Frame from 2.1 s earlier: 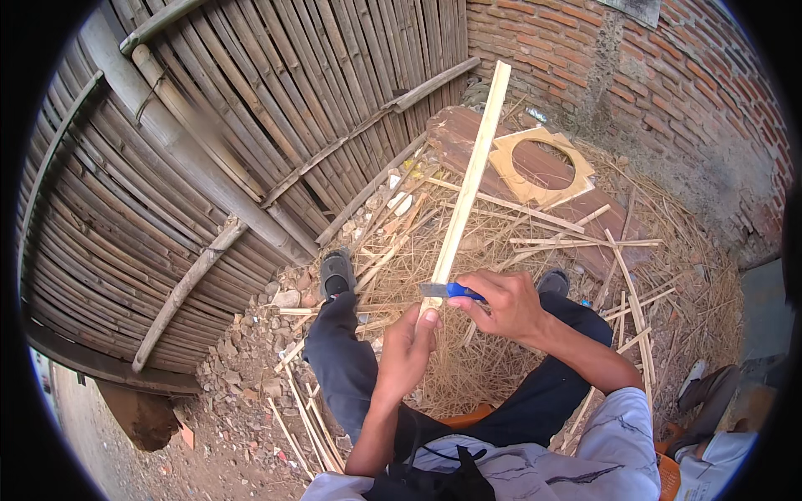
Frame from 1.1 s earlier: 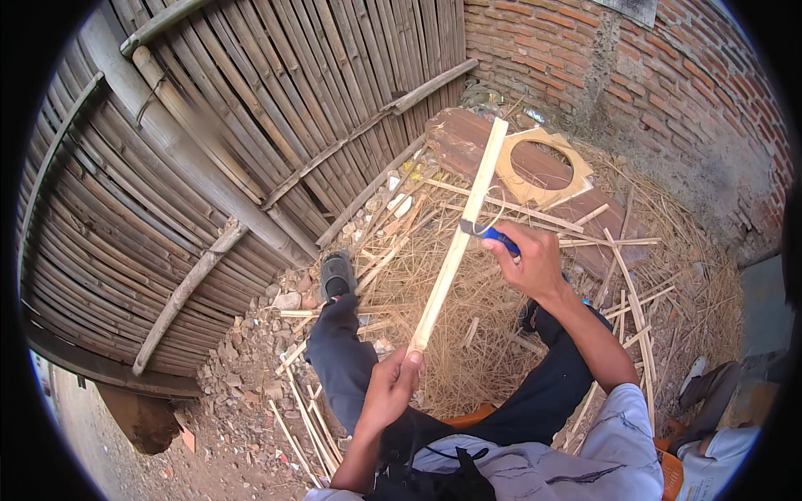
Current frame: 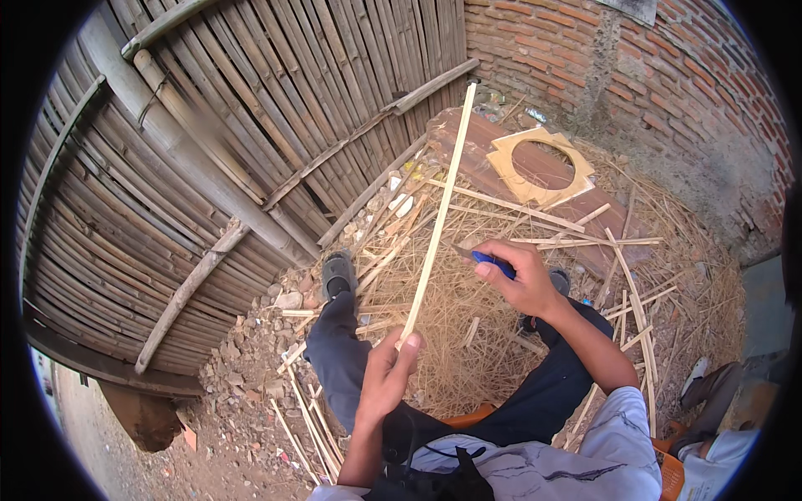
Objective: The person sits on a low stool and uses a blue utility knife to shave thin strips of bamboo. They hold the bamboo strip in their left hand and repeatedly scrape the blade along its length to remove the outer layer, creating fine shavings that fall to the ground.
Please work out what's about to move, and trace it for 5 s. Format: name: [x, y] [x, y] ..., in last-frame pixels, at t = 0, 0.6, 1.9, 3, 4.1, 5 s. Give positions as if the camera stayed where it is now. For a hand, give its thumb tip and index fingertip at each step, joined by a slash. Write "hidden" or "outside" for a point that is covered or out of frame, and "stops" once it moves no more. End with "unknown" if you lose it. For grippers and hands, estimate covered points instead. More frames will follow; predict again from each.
long pale bamboo strip: [441, 217] [443, 204] [440, 196] [439, 202] [447, 234] [432, 295]
blue utility knife: [486, 259] [443, 313] [442, 307] [439, 309] [473, 256] [543, 173]
left hand: [415, 337]/[423, 345] [435, 327]/[425, 321] [429, 315]/[421, 314] [435, 316]/[424, 313] [416, 347]/[413, 360] [388, 384]/[386, 395]
right hand: [473, 271]/[472, 260] [444, 323]/[445, 303] [442, 320]/[443, 299] [444, 319]/[442, 300] [468, 262]/[474, 246] [530, 173]/[535, 174]

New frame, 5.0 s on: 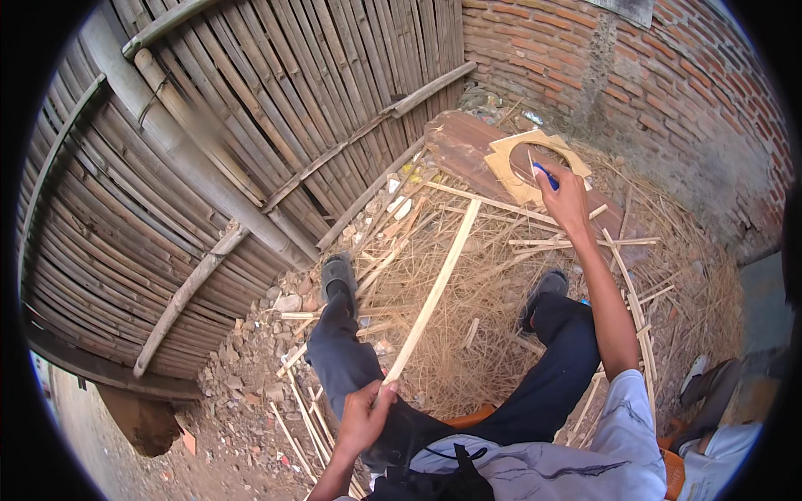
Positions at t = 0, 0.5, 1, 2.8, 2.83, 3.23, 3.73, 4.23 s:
long pale bamboo strip: [435, 296] [431, 251] [454, 210] [427, 285] [421, 284] [449, 220] [475, 196] [473, 196]
blue utility knife: [544, 174] [521, 212] [452, 299] [551, 186] [546, 193] [462, 278] [447, 310] [448, 305]
left hand: [392, 384]/[390, 395] [416, 346]/[406, 355] [440, 323]/[431, 329] [395, 382]/[392, 387] [392, 380]/[389, 385] [403, 337]/[416, 345] [425, 324]/[436, 341] [426, 323]/[432, 345]
right hand: [531, 175]/[536, 175] [511, 218]/[522, 213] [449, 313]/[454, 293] [540, 181]/[545, 183] [538, 186]/[543, 188] [457, 290]/[466, 272] [443, 325]/[452, 301] [444, 320]/[453, 296]

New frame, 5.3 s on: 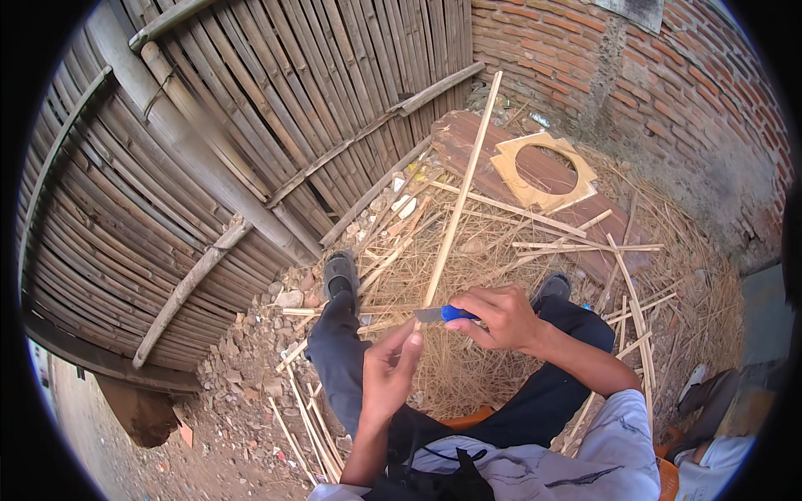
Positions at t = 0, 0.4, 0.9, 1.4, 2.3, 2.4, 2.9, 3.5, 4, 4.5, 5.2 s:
long pale bamboo strip: [460, 203] [466, 205] [483, 259] [463, 215] [473, 262] [448, 254] [462, 221] [463, 216] [464, 253] [466, 220] [473, 240]
blue utility knife: [451, 313] [446, 314] [542, 199] [444, 319] [559, 189] [528, 211] [444, 320] [450, 305] [536, 216] [455, 308] [501, 237]
left hand: [417, 337]/[419, 316] [427, 334]/[431, 323] [426, 366]/[428, 346] [421, 344]/[430, 358] [416, 373]/[414, 355] [403, 360]/[398, 345] [426, 340]/[410, 321] [425, 340]/[418, 321] [421, 359]/[414, 338] [430, 333]/[422, 313] [427, 344]/[421, 324]
right hand: [447, 327]/[453, 307] [446, 329]/[452, 305] [532, 205]/[538, 204] [442, 332]/[449, 311] [553, 184]/[552, 188] [522, 211]/[523, 212] [441, 335]/[447, 314] [447, 320]/[453, 297] [528, 221]/[530, 218] [452, 320]/[459, 299] [489, 247]/[494, 235]

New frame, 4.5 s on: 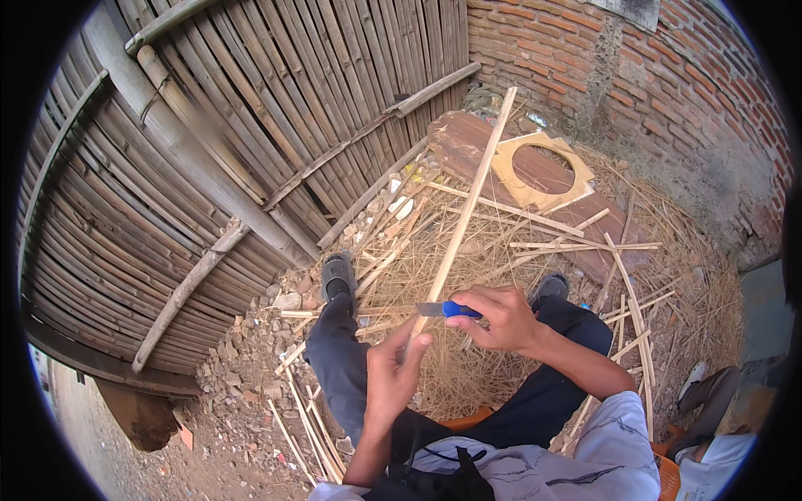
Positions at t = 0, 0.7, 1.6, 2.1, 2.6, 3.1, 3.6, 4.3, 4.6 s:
long pale bamboo strip: [462, 222] [470, 241] [404, 256] [404, 248] [410, 255] [418, 245] [407, 248] [396, 259] [395, 260]
blue utility knife: [452, 309] [497, 238] [536, 213] [502, 234] [493, 248] [496, 239] stops
left hand: [427, 334]/[419, 314] [425, 346]/[419, 326] [386, 279]/[384, 272] [457, 253]/[457, 239] [447, 261]/[441, 257] [456, 236]/[446, 226] [456, 230]/[448, 220] [455, 240]/[450, 234] [454, 247]/[448, 239]
right hand: [449, 321]/[456, 300] [486, 248]/[491, 236] [518, 216]/[527, 199] [495, 242]/[499, 221] [486, 255]/[492, 247] [488, 244]/[493, 235] [493, 241]/[497, 230] [491, 244]/[496, 234] [489, 247]/[496, 238]

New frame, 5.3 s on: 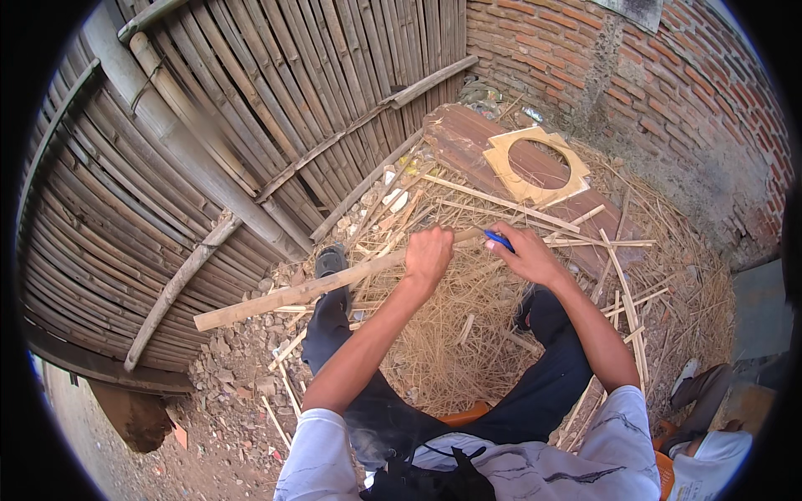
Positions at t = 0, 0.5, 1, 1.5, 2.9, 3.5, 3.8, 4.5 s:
long pale bamboo strip: [388, 261] [385, 265] [403, 270] [431, 249] [447, 248] [448, 238] [453, 239] [445, 252]
blue utility knife: [496, 238] [497, 239] [491, 237] [497, 235] [506, 236] [498, 231] [484, 239] [585, 176]
left hand: [445, 246]/[440, 242] [443, 261]/[430, 255] [453, 245]/[435, 258] [452, 225]/[447, 252] [455, 230]/[437, 257] [460, 250]/[441, 262] [466, 258]/[453, 263] [455, 267]/[431, 267]
right hand: [488, 245]/[492, 235] [488, 246]/[492, 237] [486, 246]/[491, 235] [489, 242]/[491, 231] [495, 243]/[494, 226] [493, 238]/[497, 224] [479, 246]/[487, 232] [583, 170]/[584, 170]

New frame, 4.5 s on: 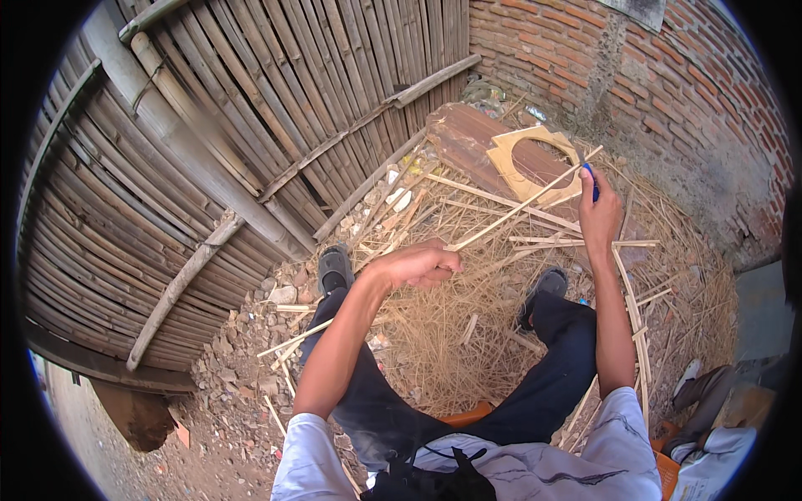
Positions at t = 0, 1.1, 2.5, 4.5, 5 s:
long pale bamboo strip: [449, 252] [450, 270] [441, 305] [458, 284] [458, 284]
blue utility knife: [589, 175] [507, 218] [525, 185] [500, 224] [500, 224]
left hand: [459, 267]/[434, 267] [449, 299]/[436, 315] [444, 326]/[439, 342] [467, 292]/[464, 301] [467, 293]/[464, 300]
right hand: [586, 169]/[587, 170] [500, 222]/[504, 216] [517, 183]/[521, 185] [481, 234]/[478, 225] [481, 232]/[481, 229]

